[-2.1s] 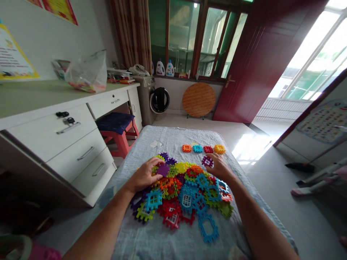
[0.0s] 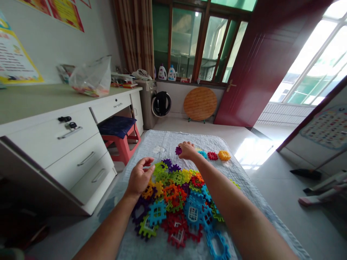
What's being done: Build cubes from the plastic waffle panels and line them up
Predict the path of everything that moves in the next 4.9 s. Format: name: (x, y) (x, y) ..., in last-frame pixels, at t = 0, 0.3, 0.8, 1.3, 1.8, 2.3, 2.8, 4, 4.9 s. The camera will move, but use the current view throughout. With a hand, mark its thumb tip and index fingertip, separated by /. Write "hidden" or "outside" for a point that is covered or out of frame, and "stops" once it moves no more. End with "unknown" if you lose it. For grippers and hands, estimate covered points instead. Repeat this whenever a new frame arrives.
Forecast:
left hand: (155, 165)/(153, 160) (154, 165)/(153, 161) (154, 165)/(153, 162) (160, 172)/(160, 166) (158, 173)/(156, 176) stops
right hand: (180, 157)/(179, 150) (178, 152)/(179, 145) (178, 159)/(176, 152) (175, 163)/(174, 159) (185, 162)/(182, 159) (193, 168)/(186, 163) (183, 171)/(177, 163) (190, 173)/(182, 166) (167, 167)/(165, 160)

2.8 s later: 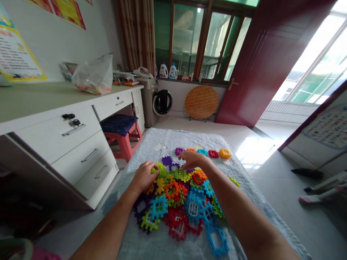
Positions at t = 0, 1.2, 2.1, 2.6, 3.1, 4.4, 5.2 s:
dark purple waffle panel stack: (167, 160) (167, 160) (167, 158) (164, 155) (167, 156) (170, 149) hidden
left hand: (158, 171)/(158, 170) (158, 171)/(158, 170) (158, 172)/(158, 170) (157, 170)/(158, 169) (160, 163)/(164, 156) (166, 154)/(170, 149) (176, 156)/(179, 144)
right hand: (184, 168)/(178, 160) (191, 170)/(183, 163) (169, 164)/(166, 157) (165, 159)/(164, 147) (218, 167)/(215, 162) (229, 168)/(226, 167) (231, 169)/(227, 167)

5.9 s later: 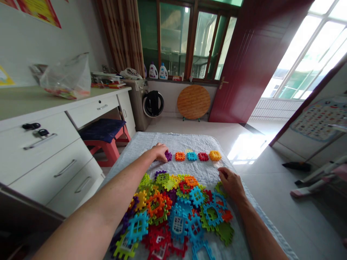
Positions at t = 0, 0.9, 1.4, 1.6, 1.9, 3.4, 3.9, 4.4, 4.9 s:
lime green waffle panel stack: (145, 181) (145, 181) (145, 181) (145, 181) (145, 181) (149, 175) (138, 177) (136, 173) (142, 172)
left hand: (166, 162)/(167, 155) (166, 162)/(169, 151) (146, 167)/(147, 156) (137, 179)/(138, 172) (139, 183)/(139, 176) (146, 178)/(146, 171) (131, 182)/(141, 172) (135, 178)/(133, 168) (143, 178)/(139, 173)

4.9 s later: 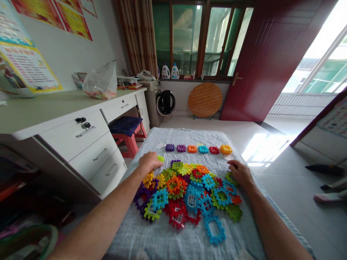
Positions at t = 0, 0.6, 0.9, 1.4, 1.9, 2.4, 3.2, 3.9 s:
lime green waffle panel stack: (160, 159) (161, 146) stops
olive green waffle panel stack: (177, 165) (177, 165) (177, 165) (177, 165) (177, 165) (175, 157) (163, 163) (163, 164)
left hand: (161, 164)/(157, 161) (157, 152)/(161, 144) (157, 151)/(163, 145) (157, 151)/(163, 145) (175, 161)/(177, 155) (173, 158)/(176, 157) (166, 175)/(167, 168) (164, 162)/(164, 160)

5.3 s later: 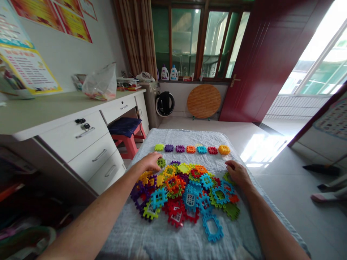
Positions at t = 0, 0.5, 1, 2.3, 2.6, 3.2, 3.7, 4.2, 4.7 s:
olive green waffle panel stack: (161, 162) (152, 155) (151, 146) stops
left hand: (158, 169)/(162, 160) (150, 161)/(154, 153) (146, 151)/(152, 144) (144, 151)/(152, 143) (145, 151)/(151, 144) (143, 148)/(149, 139) (153, 174)/(153, 169) (153, 169)/(152, 168) (171, 206)/(173, 182)
right hand: (228, 167)/(225, 164) (228, 167)/(225, 164) (228, 166)/(225, 164) (228, 167)/(225, 165) (228, 167)/(225, 165) (228, 166)/(226, 164) (229, 167)/(225, 165) (226, 167)/(223, 164) (220, 171)/(220, 169)

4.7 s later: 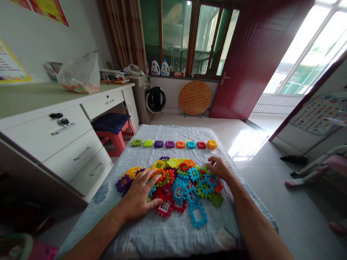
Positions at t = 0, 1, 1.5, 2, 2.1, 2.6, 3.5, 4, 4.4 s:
orange waffle panel: hidden hidden (196, 164) (194, 165) (194, 164) (203, 157) (204, 157) (215, 154) (200, 158)
pile of colorful waffle panels: (172, 186) (169, 183) (169, 180) (170, 183) stops
left hand: (159, 199)/(161, 176) (202, 222)/(203, 212) (192, 211)/(199, 202) (174, 158)/(176, 156) (176, 158)/(176, 155) (177, 171)/(182, 166) (161, 168)/(162, 163) (150, 165)/(148, 163) (144, 159)/(144, 157)
right hand: (208, 164)/(208, 162) (192, 176)/(188, 167) (203, 160)/(201, 159) (197, 166)/(195, 165) (199, 164)/(196, 164) (207, 156)/(206, 160) (208, 155)/(207, 155) (219, 152)/(220, 153) (205, 156)/(205, 156)

